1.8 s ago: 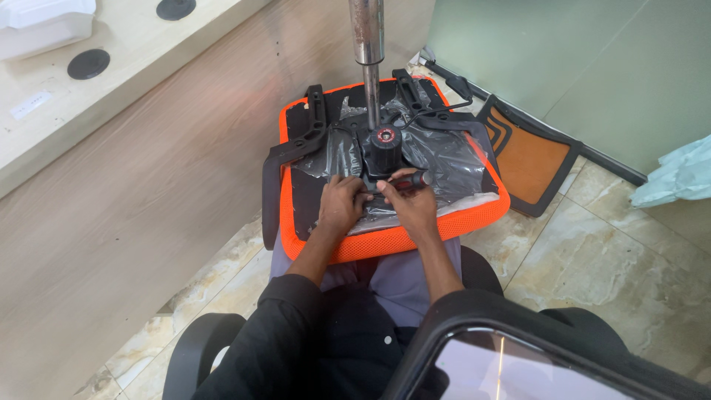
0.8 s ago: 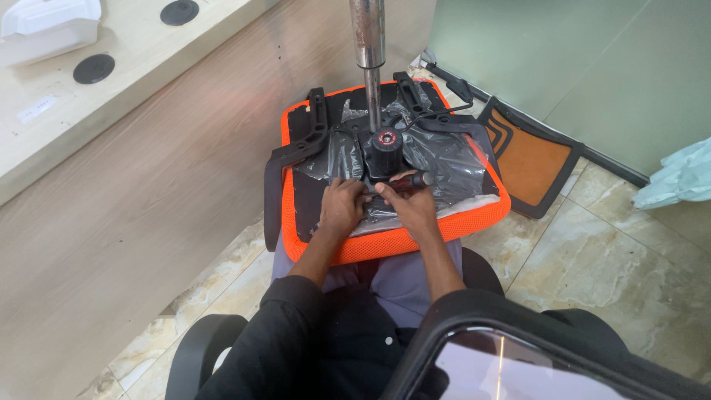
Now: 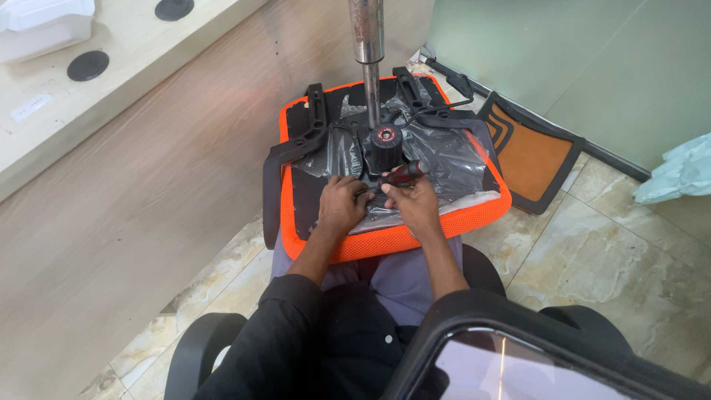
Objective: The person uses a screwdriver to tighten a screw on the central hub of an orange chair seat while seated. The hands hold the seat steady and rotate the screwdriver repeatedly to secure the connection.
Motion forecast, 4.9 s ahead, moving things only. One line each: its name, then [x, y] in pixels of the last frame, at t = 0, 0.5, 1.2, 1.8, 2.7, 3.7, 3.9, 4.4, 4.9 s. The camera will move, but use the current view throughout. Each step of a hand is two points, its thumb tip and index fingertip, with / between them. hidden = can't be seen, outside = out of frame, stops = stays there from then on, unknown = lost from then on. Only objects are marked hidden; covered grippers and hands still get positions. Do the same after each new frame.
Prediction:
right hand: [385, 186]/[393, 173] [388, 184]/[394, 168] [381, 181]/[394, 175] [396, 186]/[404, 162] [385, 183]/[395, 167] [394, 184]/[402, 164] [386, 181]/[396, 171] [385, 184]/[393, 173] [393, 186]/[397, 162]

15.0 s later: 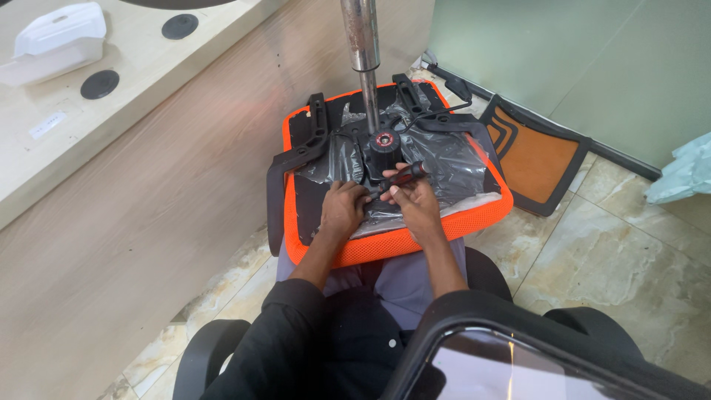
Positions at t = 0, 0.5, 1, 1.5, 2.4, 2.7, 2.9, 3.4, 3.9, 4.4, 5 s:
right hand: [393, 189]/[399, 168] [387, 191]/[394, 172] [386, 188]/[392, 173] [385, 192]/[390, 176] [387, 193]/[390, 176] [381, 190]/[390, 182] [388, 191]/[394, 173] [380, 190]/[392, 182] [373, 188]/[384, 178] [375, 190]/[388, 189] [383, 188]/[388, 177]

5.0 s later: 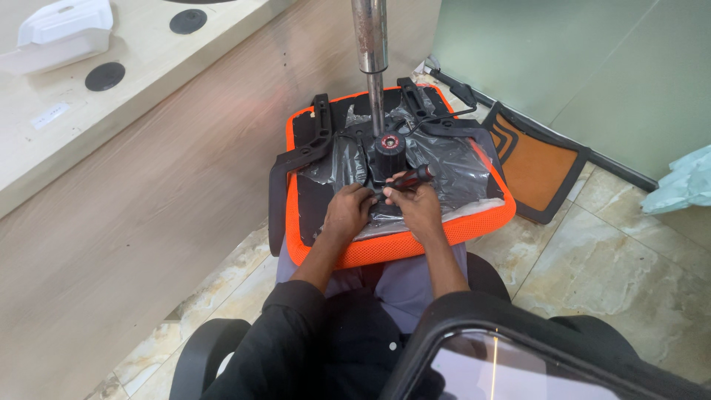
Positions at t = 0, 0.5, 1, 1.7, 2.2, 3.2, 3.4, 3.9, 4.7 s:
right hand: [386, 191]/[391, 180] [390, 190]/[396, 169] [394, 186]/[403, 171] [393, 191]/[399, 173] [393, 187]/[401, 173] [385, 188]/[396, 178] [384, 191]/[392, 180] [386, 196]/[395, 175] [388, 189]/[396, 185]

